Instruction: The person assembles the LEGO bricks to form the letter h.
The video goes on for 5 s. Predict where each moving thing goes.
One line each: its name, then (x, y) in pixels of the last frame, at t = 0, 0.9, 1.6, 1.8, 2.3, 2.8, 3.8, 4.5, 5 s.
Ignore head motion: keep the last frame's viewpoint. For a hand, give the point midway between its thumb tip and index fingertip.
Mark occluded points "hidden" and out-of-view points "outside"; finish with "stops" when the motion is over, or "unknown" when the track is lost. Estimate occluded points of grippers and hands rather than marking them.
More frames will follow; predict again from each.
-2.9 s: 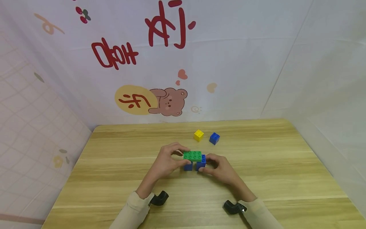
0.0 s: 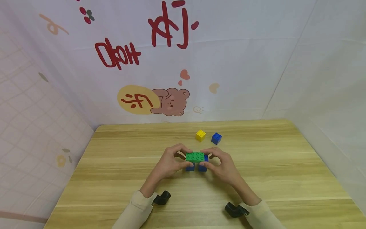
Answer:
right hand: (201, 159) (200, 160) (200, 160) (199, 160) (200, 159) (210, 150) (216, 138) stops

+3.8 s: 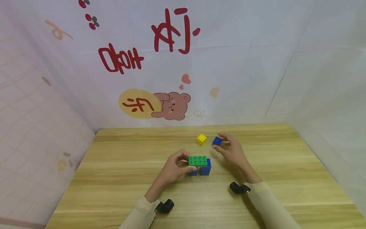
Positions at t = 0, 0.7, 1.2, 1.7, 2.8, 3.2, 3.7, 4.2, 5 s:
small blue square LEGO brick: (217, 142) (217, 142) (216, 142) (216, 143) (203, 146) (199, 148) (195, 152) (195, 154) (194, 155)
right hand: (217, 141) (215, 141) (215, 142) (213, 143) (201, 147) (196, 148) (193, 153) (192, 155) (190, 157)

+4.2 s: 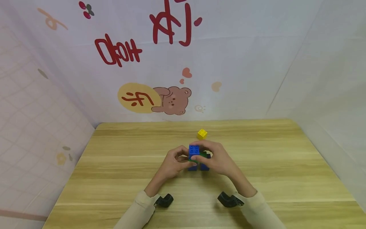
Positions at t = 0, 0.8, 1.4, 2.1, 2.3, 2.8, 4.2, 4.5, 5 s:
right hand: (191, 153) (190, 155) (190, 155) (190, 154) (194, 150) (203, 144) (201, 136) stops

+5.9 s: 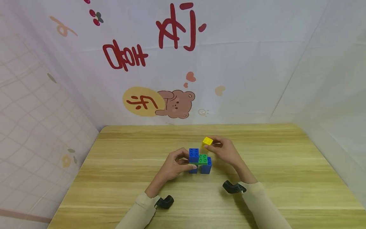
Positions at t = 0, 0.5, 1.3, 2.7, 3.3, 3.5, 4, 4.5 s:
small yellow square LEGO brick: (207, 142) (207, 141) (203, 141) (195, 147) stops
right hand: (206, 143) (205, 142) (202, 142) (193, 149) (193, 150) (192, 149) (191, 149) (196, 152)

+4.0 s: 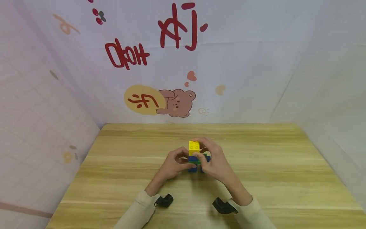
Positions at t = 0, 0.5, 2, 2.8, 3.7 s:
small blue square LEGO brick: (193, 158) (193, 158) (195, 153) (194, 145) (193, 147)
small yellow square LEGO brick: (194, 148) (194, 147) (194, 142) (194, 135) (193, 138)
right hand: (191, 148) (196, 150) (205, 159) (205, 157) (205, 162)

